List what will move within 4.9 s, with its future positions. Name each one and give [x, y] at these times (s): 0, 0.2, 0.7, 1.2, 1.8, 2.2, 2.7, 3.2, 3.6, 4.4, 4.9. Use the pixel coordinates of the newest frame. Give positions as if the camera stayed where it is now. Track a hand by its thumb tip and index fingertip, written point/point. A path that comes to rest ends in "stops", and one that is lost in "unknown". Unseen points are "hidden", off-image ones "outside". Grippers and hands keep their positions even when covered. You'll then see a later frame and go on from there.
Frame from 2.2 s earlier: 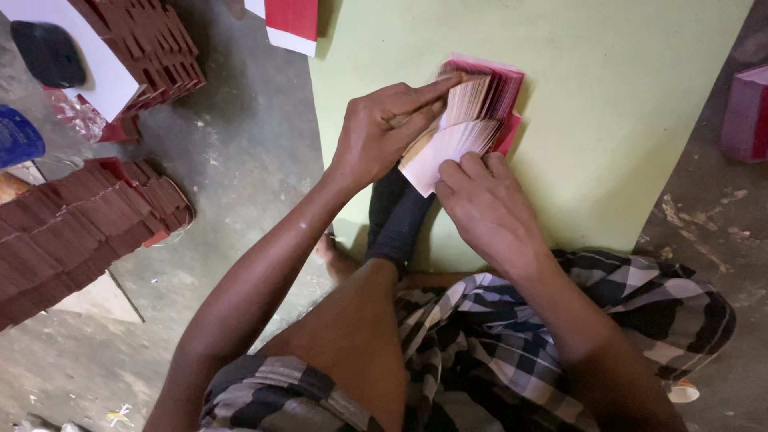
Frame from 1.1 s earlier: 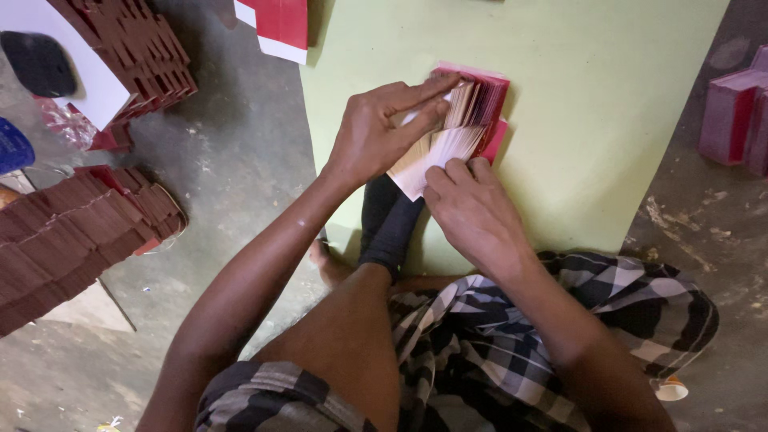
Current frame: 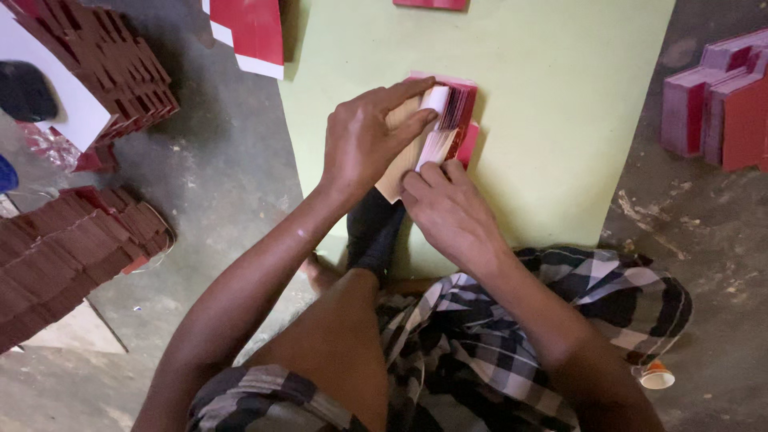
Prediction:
left hand: [437, 109]/[429, 72] [414, 117]/[406, 85] [407, 193]/[427, 168] [424, 140]/[374, 49] [392, 152]/[378, 92] [394, 144]/[372, 78] [399, 139]/[398, 98] [398, 132]/[397, 91] [399, 130]/[398, 89] [404, 124]/[405, 87] [409, 119]/[406, 85]
right hand: [417, 207]/[412, 199] [414, 223]/[424, 205] [444, 198]/[448, 207] [429, 207]/[422, 196] [433, 204]/[427, 197] [433, 203]/[426, 194] [432, 205]/[425, 193] [430, 203]/[424, 193] stops

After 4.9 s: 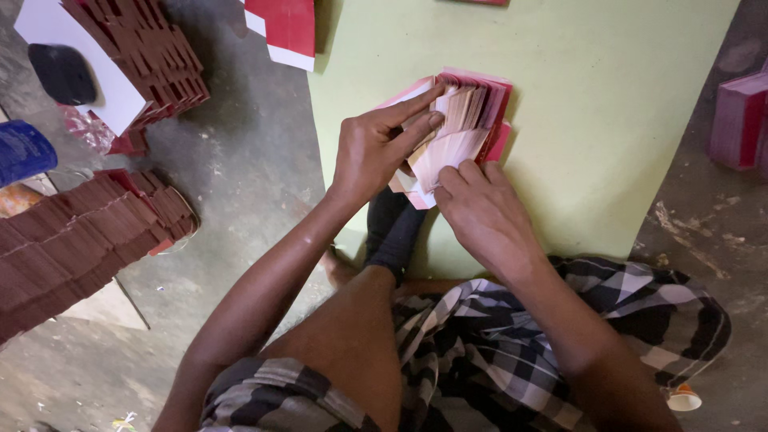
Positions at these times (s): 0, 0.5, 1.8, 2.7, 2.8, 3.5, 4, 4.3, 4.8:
stack of red printed box blanks: [461, 128] [460, 130] [461, 134] [466, 132] [466, 133] [468, 146] [480, 146] stops
small bundle of red printed box blanks: hidden hidden hidden hidden hidden hidden [464, 146] [447, 179] [420, 191]
left hand: [438, 118]/[437, 82] [440, 118]/[441, 83] [445, 114]/[441, 78] [461, 119]/[449, 102] [457, 114]/[445, 98] [460, 189]/[475, 152] [449, 155]/[449, 113] [405, 177]/[412, 158] [366, 212]/[414, 179]
right hand: [448, 205]/[445, 197] [448, 208]/[444, 200] [446, 222]/[451, 203] [462, 210]/[455, 197] [461, 210]/[456, 198] [516, 131]/[486, 126] [490, 164]/[516, 122] [475, 201]/[481, 180] [446, 231]/[457, 189]

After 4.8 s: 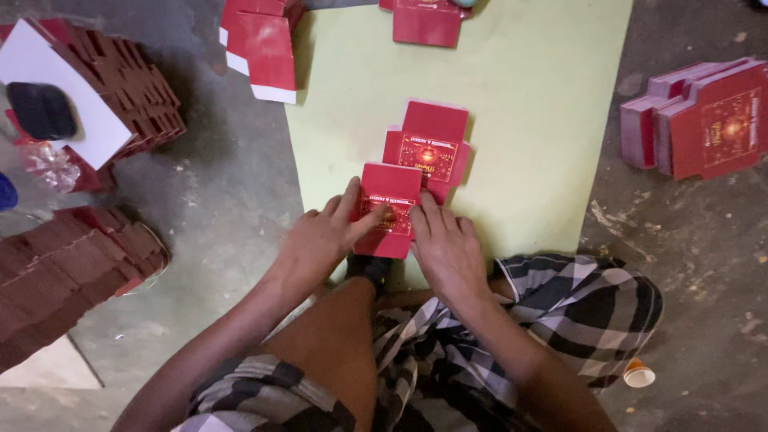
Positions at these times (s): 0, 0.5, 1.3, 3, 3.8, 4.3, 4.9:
stack of red printed box blanks: [427, 155] [427, 155] [427, 155] [427, 155] [423, 179] [425, 181] [425, 171]
small bundle of red printed box blanks: [388, 214] [389, 216] [457, 144] hidden [416, 44] stops
light blue paperweight: [463, 2] [463, 2] [463, 2] hidden [413, 27] [413, 27] hidden
left hand: [340, 234]/[382, 200] [337, 203]/[335, 165] [416, 113]/[404, 93] unknown
right hand: [414, 248]/[420, 208] [417, 247]/[419, 204] [494, 162]/[496, 148] [483, 108]/[488, 83] [456, 196]/[460, 163] [451, 208]/[467, 159] [430, 223]/[428, 214]

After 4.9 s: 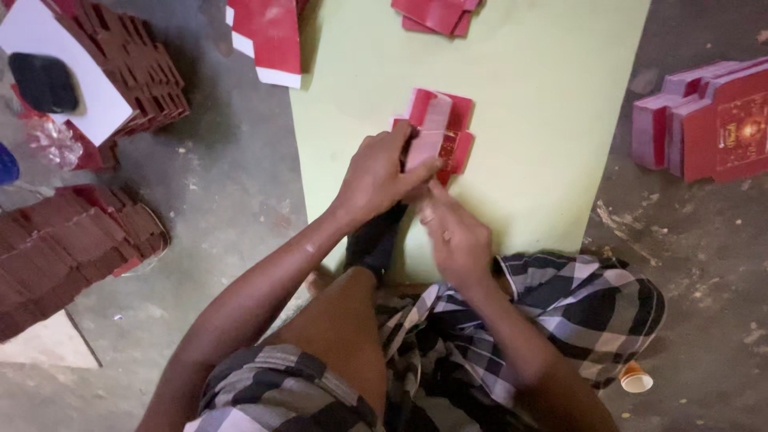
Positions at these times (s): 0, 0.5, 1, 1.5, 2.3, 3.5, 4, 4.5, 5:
left hand: [439, 164]/[414, 141] [418, 167]/[421, 157] [419, 184]/[432, 160] [409, 183]/[425, 160] [399, 143]/[402, 115] [397, 154]/[379, 106] [397, 146]/[392, 110] [396, 148]/[385, 102] [396, 154]/[380, 102]
right hand: [435, 202]/[433, 193] [451, 180]/[441, 207] [431, 191]/[436, 211] [423, 193]/[430, 208] [419, 202]/[435, 201] [432, 204]/[426, 196] stops

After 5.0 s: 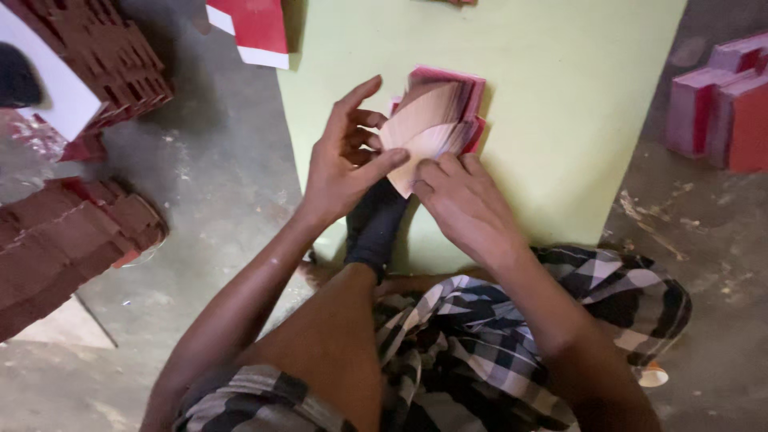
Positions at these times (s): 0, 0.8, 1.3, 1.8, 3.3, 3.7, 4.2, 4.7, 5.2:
left hand: [388, 143]/[369, 82] [385, 140]/[369, 89] [389, 129]/[392, 95] [395, 130]/[396, 93] [409, 112]/[413, 77] [412, 113]/[414, 78] [414, 119]/[418, 86] [424, 108]/[425, 67] [424, 109]/[426, 71]

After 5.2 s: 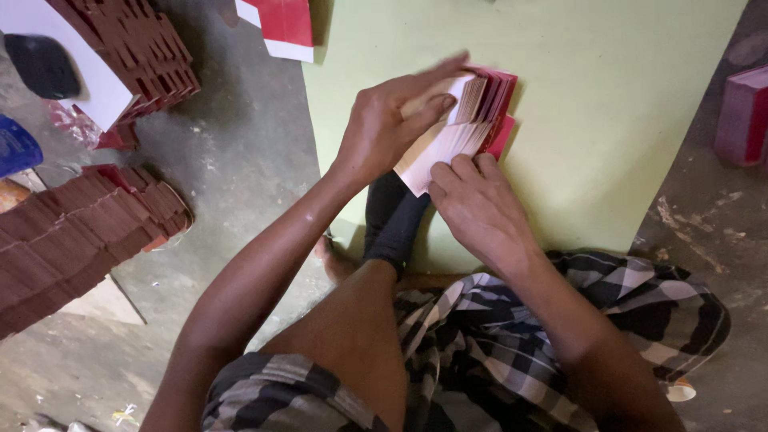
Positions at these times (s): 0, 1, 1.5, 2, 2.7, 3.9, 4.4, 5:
left hand: [452, 104]/[456, 65] [450, 107]/[451, 68] [449, 190]/[464, 158] [468, 139]/[420, 39] [428, 133]/[416, 67] [439, 112]/[447, 75] [444, 111]/[449, 78] [448, 108]/[456, 76]
right hand: [443, 202]/[441, 195] [439, 211]/[449, 194] [474, 191]/[477, 204] [459, 201]/[452, 188] [461, 199]/[457, 192] [457, 201]/[451, 193] stops

